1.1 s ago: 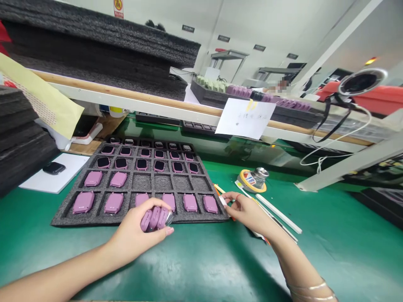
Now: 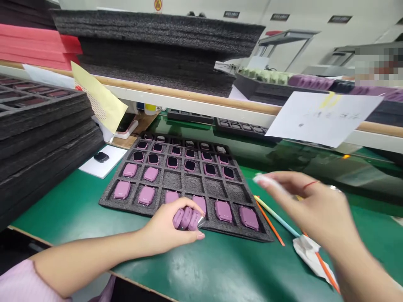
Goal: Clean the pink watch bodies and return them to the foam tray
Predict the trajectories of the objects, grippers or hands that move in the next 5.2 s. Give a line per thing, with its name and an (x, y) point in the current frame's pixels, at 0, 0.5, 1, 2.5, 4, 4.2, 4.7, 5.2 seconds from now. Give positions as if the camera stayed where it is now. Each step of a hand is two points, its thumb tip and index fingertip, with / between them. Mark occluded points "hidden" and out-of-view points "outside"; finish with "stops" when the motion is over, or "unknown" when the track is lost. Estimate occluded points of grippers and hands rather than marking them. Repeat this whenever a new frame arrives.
white cloth-wrapped cleaning stick: (267, 181) (213, 224) (216, 227) (213, 230) (212, 227) (214, 225) (284, 210) (275, 220)
right hand: (258, 182)/(263, 182) (205, 219)/(200, 215) (208, 222)/(201, 222) (207, 225)/(203, 222) (206, 223)/(203, 224) (206, 221)/(202, 223) (268, 202)/(279, 201) (322, 221)/(335, 234)

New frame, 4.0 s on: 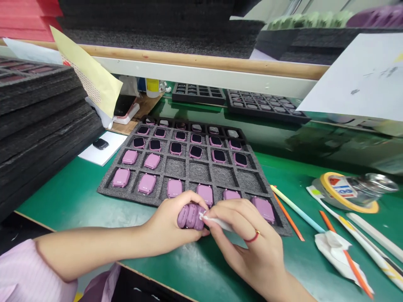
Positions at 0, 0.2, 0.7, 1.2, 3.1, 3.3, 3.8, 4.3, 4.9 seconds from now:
pink watch body: (199, 218) (200, 218) (200, 219) (199, 219) (197, 235) (196, 235) (195, 235) (217, 238) (204, 226)
pink watch body: (191, 216) (191, 215) (189, 215) (187, 213) (188, 228) (188, 228) (187, 233) (207, 230) (197, 221)
pink watch body: (183, 216) (183, 216) (179, 214) (179, 212) (176, 228) (177, 229) (176, 236) (193, 224) (187, 218)
white cloth-wrapped cleaning stick: (218, 222) (220, 221) (308, 203) (295, 213) stops
white and yellow toothbrush: (354, 234) (354, 234) (356, 233) (357, 233) hidden (320, 215) (331, 230) stops
left hand: (205, 232)/(206, 211) (207, 231)/(204, 209) (210, 235)/(205, 213) (206, 231)/(203, 211) (218, 269)/(208, 220) (216, 269)/(209, 221) (213, 266)/(213, 223) (222, 289)/(206, 183) (223, 255)/(217, 219)
right hand: (210, 217)/(207, 220) (210, 215)/(206, 217) (288, 193)/(302, 193) (356, 216)/(371, 231) unknown

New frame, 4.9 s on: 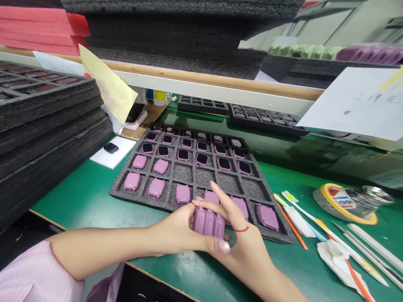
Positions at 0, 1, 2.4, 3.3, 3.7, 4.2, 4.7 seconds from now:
pink watch body: (219, 226) (216, 229) (218, 219) (257, 185) stops
pink watch body: (209, 223) (194, 228) (192, 220) (206, 222) (210, 229) (209, 227) (209, 225)
pink watch body: (199, 220) (186, 228) (186, 222) (190, 226) (193, 230) (191, 228) (192, 226)
clear protective film: hidden hidden hidden (209, 221) (242, 206) (238, 197) (213, 224)
left hand: (238, 254)/(227, 222) (209, 199)/(233, 222) (214, 200)/(216, 219) (210, 195)/(215, 225) (213, 197)/(230, 225) (209, 194)/(230, 223) (214, 199)/(225, 222)
right hand: (200, 230)/(211, 185) (254, 205)/(258, 202) (219, 221)/(219, 198) (206, 232)/(214, 232) (249, 204)/(248, 212) (253, 207)/(252, 208) (255, 265)/(220, 240)

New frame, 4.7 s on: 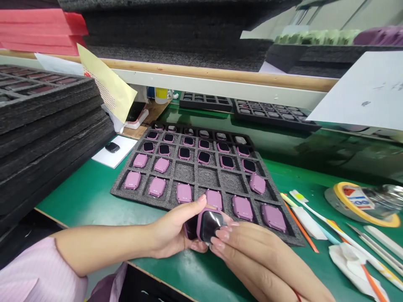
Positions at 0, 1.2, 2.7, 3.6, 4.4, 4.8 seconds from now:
pink watch body: (210, 226) (246, 177) (231, 181) stops
pink watch body: (191, 227) (192, 222) (205, 221) (209, 228) (209, 232) (217, 233)
clear protective film: hidden hidden (208, 222) (237, 215) hidden hidden
left hand: (214, 199)/(226, 223) (226, 214)/(215, 215) (207, 189)/(216, 224) (214, 194)/(230, 225) (217, 205)/(214, 226) (212, 198)/(218, 227)
right hand: (257, 271)/(219, 243) (238, 184)/(241, 172) (208, 232)/(210, 235) (254, 232)/(250, 224) (204, 243)/(210, 209) (205, 249)/(215, 215)

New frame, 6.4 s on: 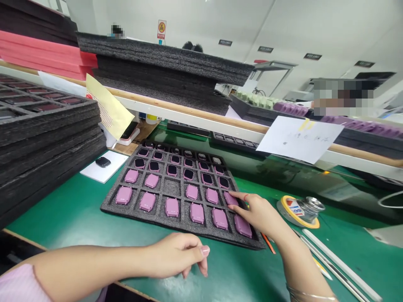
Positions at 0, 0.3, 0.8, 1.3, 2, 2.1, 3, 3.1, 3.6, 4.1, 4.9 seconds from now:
stack of four pink watch bodies: hidden hidden (220, 174) (192, 171) (171, 169) (175, 167) (206, 234) (206, 233) (206, 233) (204, 233) (198, 242)
left hand: (211, 247)/(202, 268) (215, 249)/(201, 268) (213, 252)/(198, 273) (209, 255)/(201, 276) (210, 239)/(198, 257) (210, 233)/(197, 250) (195, 205)/(205, 221) (195, 205)/(205, 220) (197, 205)/(205, 217) (197, 203)/(205, 226) (214, 258)/(219, 231)
right hand: (230, 203)/(227, 194) (230, 189)/(227, 185) (212, 178)/(212, 172) (189, 174)/(189, 168) (166, 169)/(169, 165) (170, 171)/(172, 164) (194, 237)/(206, 195) (192, 238)/(207, 194) (191, 236)/(207, 192) (189, 237)/(205, 192) (183, 260)/(186, 210)

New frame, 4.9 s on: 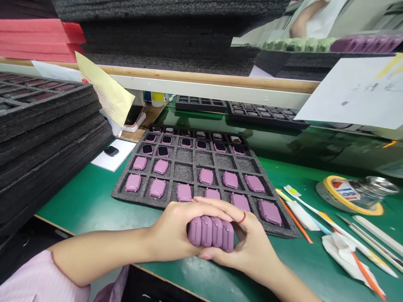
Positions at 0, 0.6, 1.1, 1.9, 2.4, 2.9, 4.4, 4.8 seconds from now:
stack of four pink watch bodies: (211, 233) (209, 229) (217, 223) (217, 225) (217, 225) (220, 228) (214, 231) (214, 230)
left hand: (231, 253)/(238, 222) (230, 243)/(231, 217) (235, 275)/(222, 188) (237, 278)/(235, 232) (234, 265)/(233, 221) (222, 237)/(223, 212) (228, 227)/(227, 217) (241, 264)/(235, 220)
right hand: (194, 252)/(197, 198) (222, 231)/(200, 184) (197, 232)/(222, 179) (196, 234)/(217, 180) (198, 233)/(222, 181) (201, 227)/(225, 182) (198, 232)/(221, 184) (199, 237)/(225, 186)

